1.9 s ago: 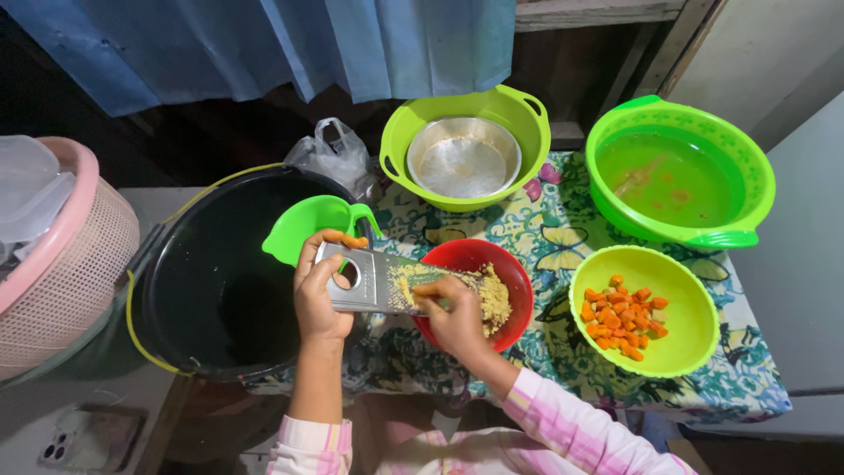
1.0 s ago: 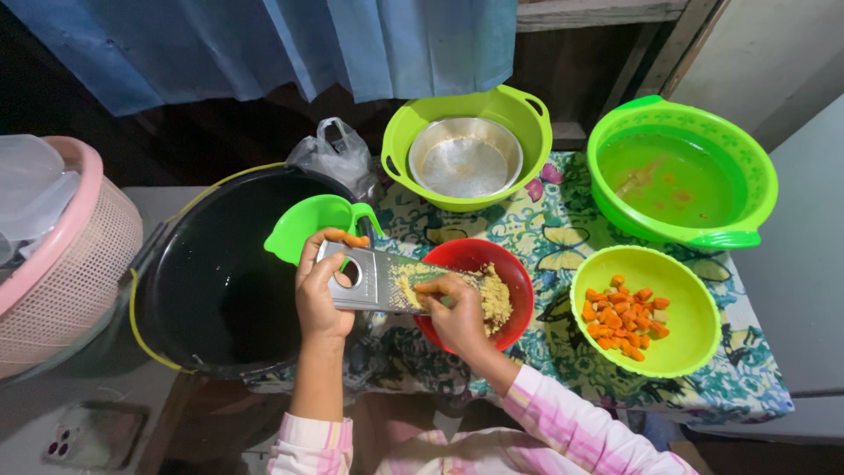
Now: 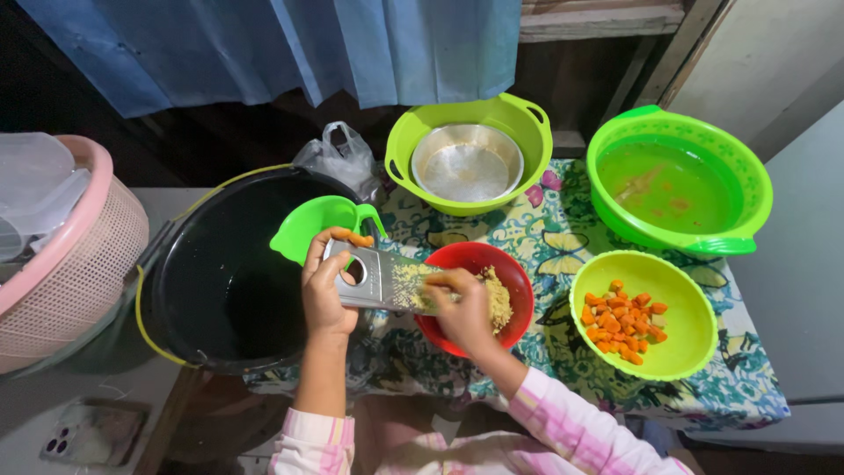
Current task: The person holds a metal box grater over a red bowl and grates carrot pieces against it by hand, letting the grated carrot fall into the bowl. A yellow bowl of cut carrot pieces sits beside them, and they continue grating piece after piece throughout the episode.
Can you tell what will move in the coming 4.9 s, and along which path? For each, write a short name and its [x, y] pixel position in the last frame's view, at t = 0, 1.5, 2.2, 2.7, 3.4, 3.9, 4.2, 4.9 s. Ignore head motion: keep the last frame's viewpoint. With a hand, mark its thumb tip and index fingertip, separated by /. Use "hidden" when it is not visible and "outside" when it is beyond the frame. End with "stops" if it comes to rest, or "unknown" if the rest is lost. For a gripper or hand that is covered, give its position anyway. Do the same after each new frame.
small pale yellow root piece: [423, 281] hidden [466, 287] [465, 285] [408, 282] [407, 282] hidden hidden
right hand: [428, 289]/[429, 282] [431, 299]/[427, 288] [462, 282]/[459, 278] [460, 280]/[459, 276] [425, 293]/[418, 284] [427, 289]/[423, 285] [436, 284]/[434, 278] [435, 285]/[432, 277]

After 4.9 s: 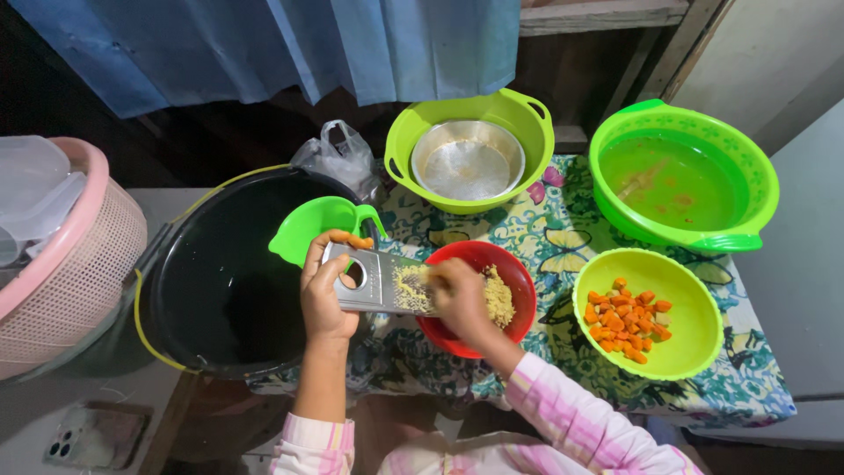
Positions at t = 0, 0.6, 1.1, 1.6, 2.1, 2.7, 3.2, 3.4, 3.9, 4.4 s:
flat metal grater: [396, 284] [397, 283] [396, 282] [398, 284] [397, 282] [397, 283] [405, 273] [406, 268] [396, 275] [396, 272]
small pale yellow root piece: hidden [463, 281] [423, 276] hidden hidden hidden [463, 282] [460, 279] hidden hidden
left hand: [342, 258]/[344, 236] [344, 259]/[346, 235] [344, 258]/[345, 235] [342, 258]/[343, 234] [344, 258]/[344, 233] [346, 256]/[345, 232] [324, 239]/[338, 208] [328, 220]/[342, 201] [332, 241]/[336, 228] [317, 235]/[333, 229]
right hand: [436, 284]/[432, 277] [460, 277]/[461, 272] [425, 281]/[425, 273] [431, 288]/[430, 286] [435, 300]/[422, 288] [441, 286]/[437, 279] [459, 272]/[459, 268] [457, 272]/[458, 268] [425, 279]/[425, 274] [436, 276]/[434, 270]

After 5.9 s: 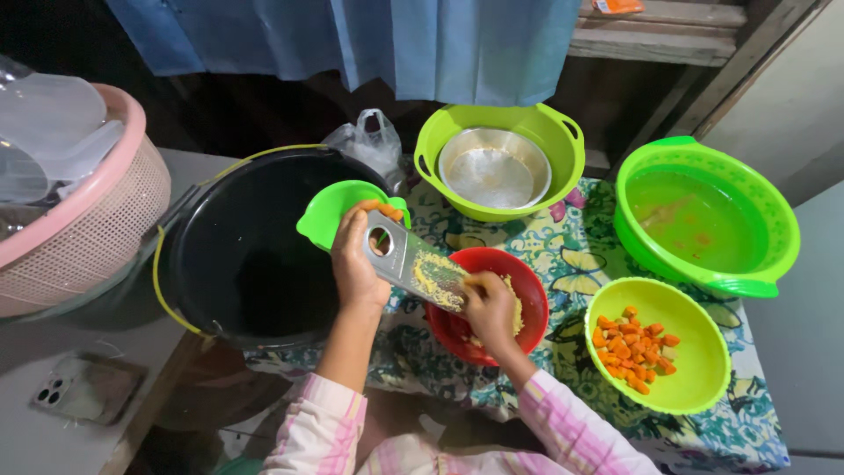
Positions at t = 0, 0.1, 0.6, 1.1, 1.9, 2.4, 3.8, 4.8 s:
left hand: [359, 214]/[374, 204] [361, 212]/[375, 202] [362, 214]/[376, 203] [355, 213]/[370, 202] [350, 215]/[364, 203] [340, 215]/[356, 204] stops
right hand: [464, 281]/[462, 275] [470, 282]/[468, 277] [471, 284]/[471, 279] [462, 285]/[462, 281] [461, 278]/[463, 276] [463, 282]/[462, 276] [449, 285]/[444, 277] [452, 285]/[451, 281]

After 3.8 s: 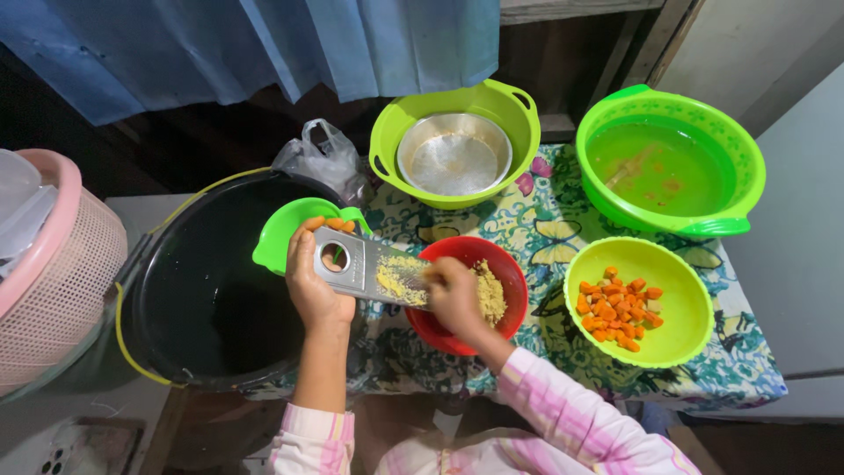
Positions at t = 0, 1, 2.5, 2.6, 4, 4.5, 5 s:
small pale yellow root piece: hidden [434, 277] hidden hidden [417, 272] [416, 275] hidden
right hand: [431, 279]/[424, 273] [435, 279]/[433, 275] [507, 293]/[490, 288] [502, 288]/[487, 283] [420, 276]/[420, 265] [421, 281]/[419, 271] [433, 285]/[428, 279]

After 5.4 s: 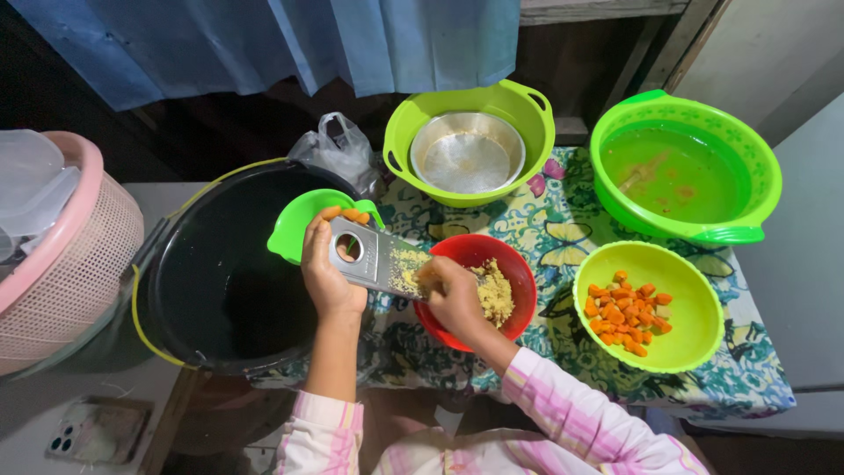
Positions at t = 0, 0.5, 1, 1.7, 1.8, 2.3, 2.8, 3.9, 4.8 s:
small pale yellow root piece: hidden hidden [446, 277] [457, 275] [458, 276] [459, 274] [459, 274] [462, 279] [481, 281]
right hand: [437, 289]/[424, 276] [437, 277]/[430, 269] [442, 274]/[440, 274] [452, 270]/[454, 266] [456, 271]/[456, 265] [457, 268]/[453, 262] [458, 268]/[454, 262] [456, 277]/[457, 274] [475, 281]/[473, 276]

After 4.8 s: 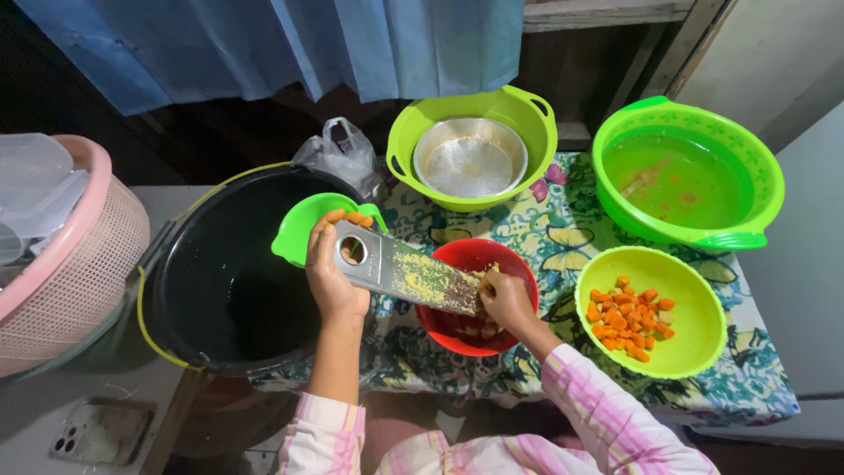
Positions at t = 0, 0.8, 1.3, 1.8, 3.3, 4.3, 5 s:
flat metal grater: [407, 273] [396, 275] [380, 269] [379, 269] [406, 274] [409, 271] [399, 266]
small pale yellow root piece: hidden hidden hidden hidden [531, 284] [470, 278] [421, 274]
left hand: [327, 227]/[340, 212] [301, 228]/[312, 211] [288, 231]/[301, 219] [289, 230]/[302, 217] [316, 228]/[329, 212] [335, 227]/[348, 216] [334, 228]/[347, 217]
right hand: [477, 285]/[475, 280] [510, 314]/[504, 305] [594, 334]/[596, 297] [629, 323]/[621, 316] [536, 285]/[531, 274] [464, 276]/[465, 272] [429, 278]/[430, 275]

